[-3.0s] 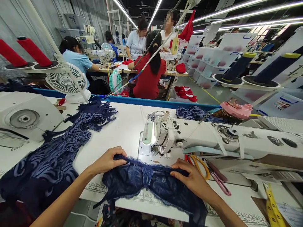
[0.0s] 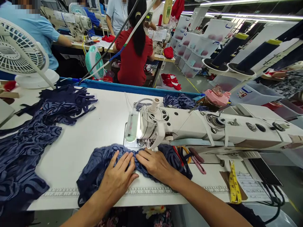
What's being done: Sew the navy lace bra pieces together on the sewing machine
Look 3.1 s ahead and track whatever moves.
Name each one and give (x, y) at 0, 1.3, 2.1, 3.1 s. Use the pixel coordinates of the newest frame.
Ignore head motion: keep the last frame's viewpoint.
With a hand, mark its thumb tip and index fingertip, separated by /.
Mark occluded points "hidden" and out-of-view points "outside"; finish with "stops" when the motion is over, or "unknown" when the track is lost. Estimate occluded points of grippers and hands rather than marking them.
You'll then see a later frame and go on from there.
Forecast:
navy patterned lace bra: (134, 158) (131, 162) (129, 165) (137, 162)
left hand: (137, 171)/(136, 159) (147, 192)/(144, 170) (149, 199)/(144, 175) (127, 166)/(138, 158)
right hand: (141, 158)/(138, 159) (132, 151)/(135, 149) (129, 151)/(134, 151) (142, 169)/(140, 155)

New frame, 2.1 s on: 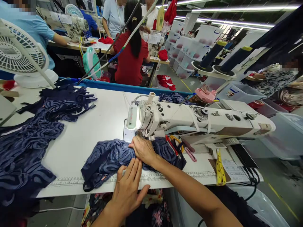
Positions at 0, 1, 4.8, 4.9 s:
navy patterned lace bra: (130, 155) (137, 153) (139, 154) (139, 154)
yellow and white measuring tape: (220, 169) (220, 169) (234, 172) (148, 204)
left hand: (148, 182)/(143, 163) (128, 157)/(137, 149) unknown
right hand: (129, 144)/(133, 144) (141, 159)/(139, 147) (168, 218)/(154, 210) (162, 203)/(157, 210)

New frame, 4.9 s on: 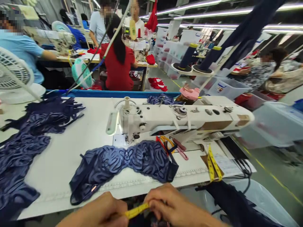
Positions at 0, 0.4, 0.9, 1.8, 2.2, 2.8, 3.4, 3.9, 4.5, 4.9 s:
yellow and white measuring tape: (136, 211) (124, 185) (125, 177) (123, 182) (124, 181) (124, 177) (123, 177) (123, 175) (123, 171) (123, 172)
left hand: (126, 215)/(117, 226) (120, 156)/(119, 163) (120, 147)/(120, 154) (123, 155)/(125, 150) (122, 157)/(125, 157) (123, 156)/(125, 157) (125, 161)/(125, 156) stops
right hand: (149, 207)/(145, 216) (127, 198)/(125, 205) (128, 181)/(123, 172) (117, 182)/(118, 192) (117, 182)/(120, 191) (120, 181)/(118, 193) (130, 209)/(138, 218) (135, 169)/(128, 165) (129, 158)/(126, 150) (128, 158)/(126, 147)

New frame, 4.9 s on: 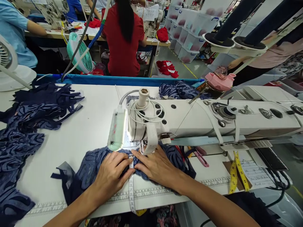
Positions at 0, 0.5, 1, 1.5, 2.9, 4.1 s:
yellow and white measuring tape: (132, 188) (132, 188) (132, 188) (132, 187) (135, 181) (133, 182)
right hand: (137, 165)/(133, 151) (137, 164)/(136, 149) (141, 169)/(137, 168) (142, 169)/(137, 168) (137, 188)/(132, 184) (133, 202)/(130, 197)

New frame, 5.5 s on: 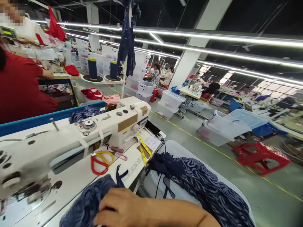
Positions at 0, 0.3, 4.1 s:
navy patterned lace bra: (92, 202) (156, 163) hidden
right hand: outside (193, 152)/(183, 150) unknown

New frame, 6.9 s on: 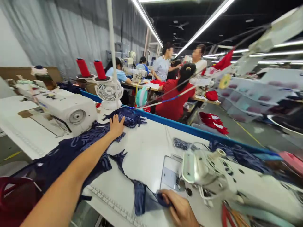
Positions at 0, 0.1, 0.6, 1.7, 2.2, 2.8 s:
navy mesh bra band piece: (137, 189) (144, 193) (180, 224) outside (168, 194) (155, 200)
left hand: (127, 126)/(127, 120) (134, 138)/(137, 135) (145, 190)/(152, 185) unknown
right hand: (171, 203)/(162, 198) (179, 207)/(169, 201) outside outside outside outside

